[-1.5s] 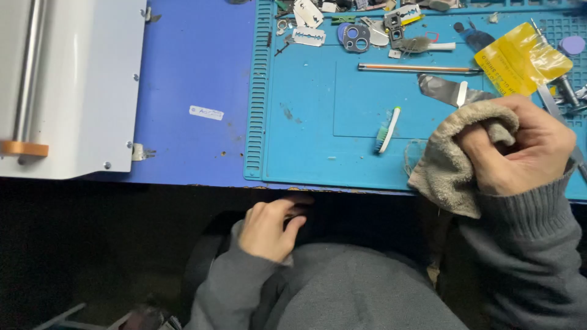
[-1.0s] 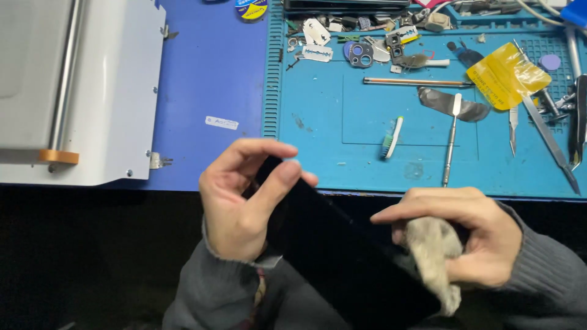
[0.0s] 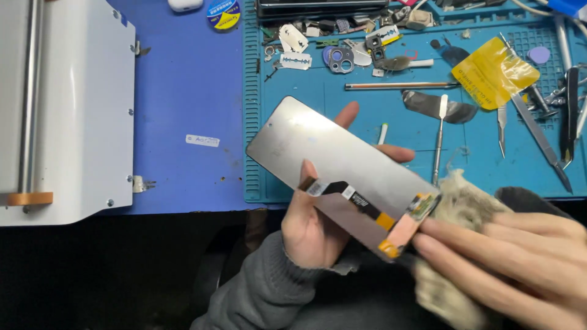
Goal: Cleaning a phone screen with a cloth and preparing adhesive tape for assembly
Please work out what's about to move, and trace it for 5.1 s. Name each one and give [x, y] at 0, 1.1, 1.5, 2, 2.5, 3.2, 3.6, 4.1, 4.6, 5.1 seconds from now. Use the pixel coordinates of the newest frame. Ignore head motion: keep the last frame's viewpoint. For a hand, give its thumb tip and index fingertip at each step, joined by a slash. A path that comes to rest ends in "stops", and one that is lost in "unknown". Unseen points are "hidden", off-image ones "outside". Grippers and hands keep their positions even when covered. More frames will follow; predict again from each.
beige cleaning cloth: [456, 240] [501, 213] [515, 205] outside [532, 179] [570, 127] outside [500, 159] [496, 146] outside
phone screen panel: [341, 174] [262, 161] [278, 134] [277, 140] [276, 138] [268, 136] [272, 138] [277, 137] [276, 135] [273, 139]
orange striped pen: [401, 86] [401, 86] [401, 86] [401, 86] [401, 86] outside outside stops
grey plastic film strip: [439, 107] [439, 107] [439, 107] [439, 107] [439, 107] [439, 107] [439, 107] [439, 107] [471, 81] [553, 71]
left hand: [310, 166]/[357, 113] [225, 138]/[303, 128] [252, 115]/[315, 104] [260, 119]/[315, 111] [256, 116]/[313, 108] [249, 120]/[309, 109] [254, 122]/[311, 113] [257, 119]/[318, 106] stops

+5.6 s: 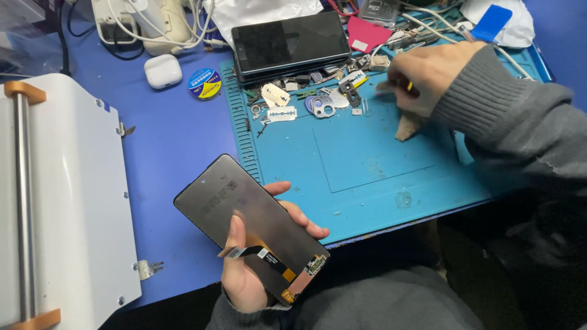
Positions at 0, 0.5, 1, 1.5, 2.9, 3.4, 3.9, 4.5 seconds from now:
beige cleaning cloth: [409, 119] [471, 172] [411, 175] [326, 174] [409, 192] hidden hidden [452, 230]
phone screen panel: [251, 229] [250, 237] [234, 254] [226, 270] [251, 299] [280, 297] [315, 255] [350, 215]
yellow plastic film: [409, 87] [433, 72] stops
left hand: [234, 217]/[285, 187] [232, 226]/[284, 196] [213, 249]/[261, 210] [199, 264]/[244, 220] [249, 301]/[287, 259] [288, 296]/[321, 260] [327, 253]/[346, 212] [382, 214]/[327, 159]
right hand: [392, 86]/[400, 78] [460, 119]/[466, 115] [429, 226]/[392, 182] [333, 186]/[313, 151] [451, 287]/[421, 271] unknown

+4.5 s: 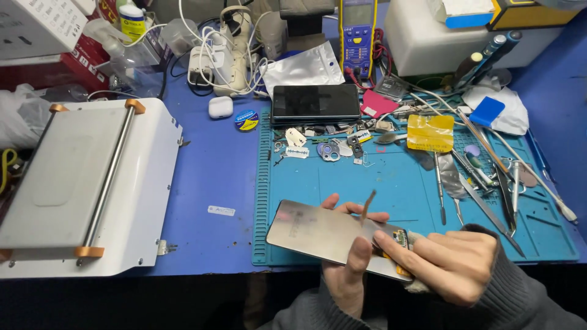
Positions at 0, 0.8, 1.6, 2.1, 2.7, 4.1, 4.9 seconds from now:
beige cleaning cloth: [415, 266] [423, 256] [457, 299] [480, 328] [390, 298] [397, 308] [393, 300]
phone screen panel: [341, 240] [392, 234] [346, 224] stops
left hand: [361, 240]/[334, 198] [382, 250]/[375, 222] [349, 222]/[331, 203] [351, 264]/[330, 220] [381, 301]/[377, 300] [380, 320]/[378, 285] [385, 304]/[380, 286]
right hand: [401, 263]/[382, 234] [417, 241]/[415, 240] unknown

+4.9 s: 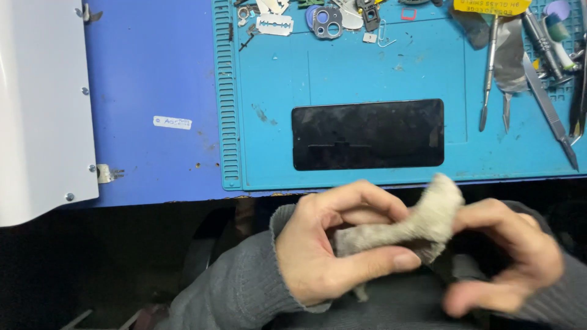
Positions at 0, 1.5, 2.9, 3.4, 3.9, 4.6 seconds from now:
beige cleaning cloth: [413, 229] [495, 238] [496, 154] [488, 161] [484, 185] [459, 189]
left hand: [412, 261]/[406, 226] [438, 287]/[441, 237] [402, 203]/[376, 116] [397, 207]/[377, 120] [397, 208]/[374, 117] [396, 207]/[370, 114]
right hand: [453, 309]/[450, 227] [554, 259]/[481, 210] [450, 170]/[454, 144] [432, 159]/[431, 153] [470, 235]/[432, 184] [451, 244]/[403, 203]

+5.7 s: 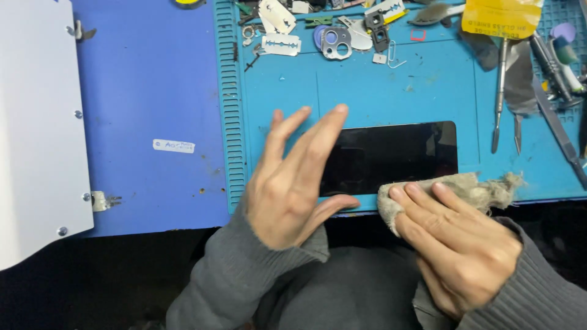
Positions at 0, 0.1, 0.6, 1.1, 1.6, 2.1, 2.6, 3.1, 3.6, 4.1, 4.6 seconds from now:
beige cleaning cloth: [445, 192] [444, 192] [413, 181] [399, 174] [382, 172] [378, 161] [377, 155] [374, 164] [381, 152] [428, 137] [413, 148]
left hand: [363, 205]/[337, 118] [332, 198]/[298, 123] [330, 200]/[293, 124] [329, 194]/[301, 121] [331, 194]/[298, 119] [329, 197]/[302, 120] [329, 198]/[305, 119] [323, 203]/[306, 125] [331, 197]/[306, 120] [333, 200]/[307, 122] [327, 203]/[302, 124]
right hand: [418, 246]/[396, 211] [426, 239]/[400, 213] [397, 233]/[374, 205] [386, 226]/[361, 202] [371, 230]/[343, 198] [370, 222]/[333, 187] [356, 212]/[329, 183] [357, 237]/[330, 195] [351, 202]/[331, 178] [401, 171]/[378, 139] [390, 188]/[356, 160]

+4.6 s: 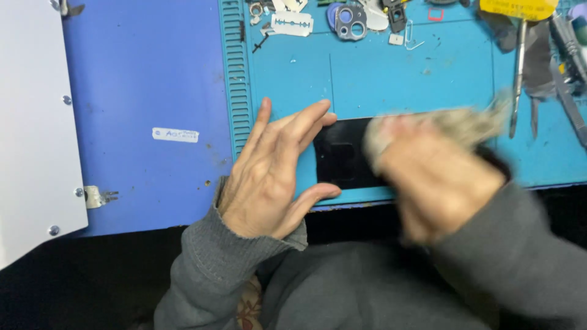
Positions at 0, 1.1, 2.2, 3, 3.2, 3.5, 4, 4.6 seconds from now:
beige cleaning cloth: [438, 128] [530, 132] [519, 310] [511, 215] [538, 196] [529, 214] [530, 182] [517, 176]
left hand: [344, 190]/[320, 106] [352, 188]/[329, 106] [381, 210]/[384, 153] [505, 209]/[465, 204] [547, 251]/[524, 241] [537, 275]/[563, 224] [432, 221]/[422, 144] [417, 203]/[424, 129]
right hand: [414, 172]/[376, 144] [473, 150]/[454, 139] [574, 299]/[512, 312] outside/[553, 220] [568, 188]/[528, 182] [567, 248]/[562, 198] [488, 212]/[501, 202] [489, 191]/[465, 172]

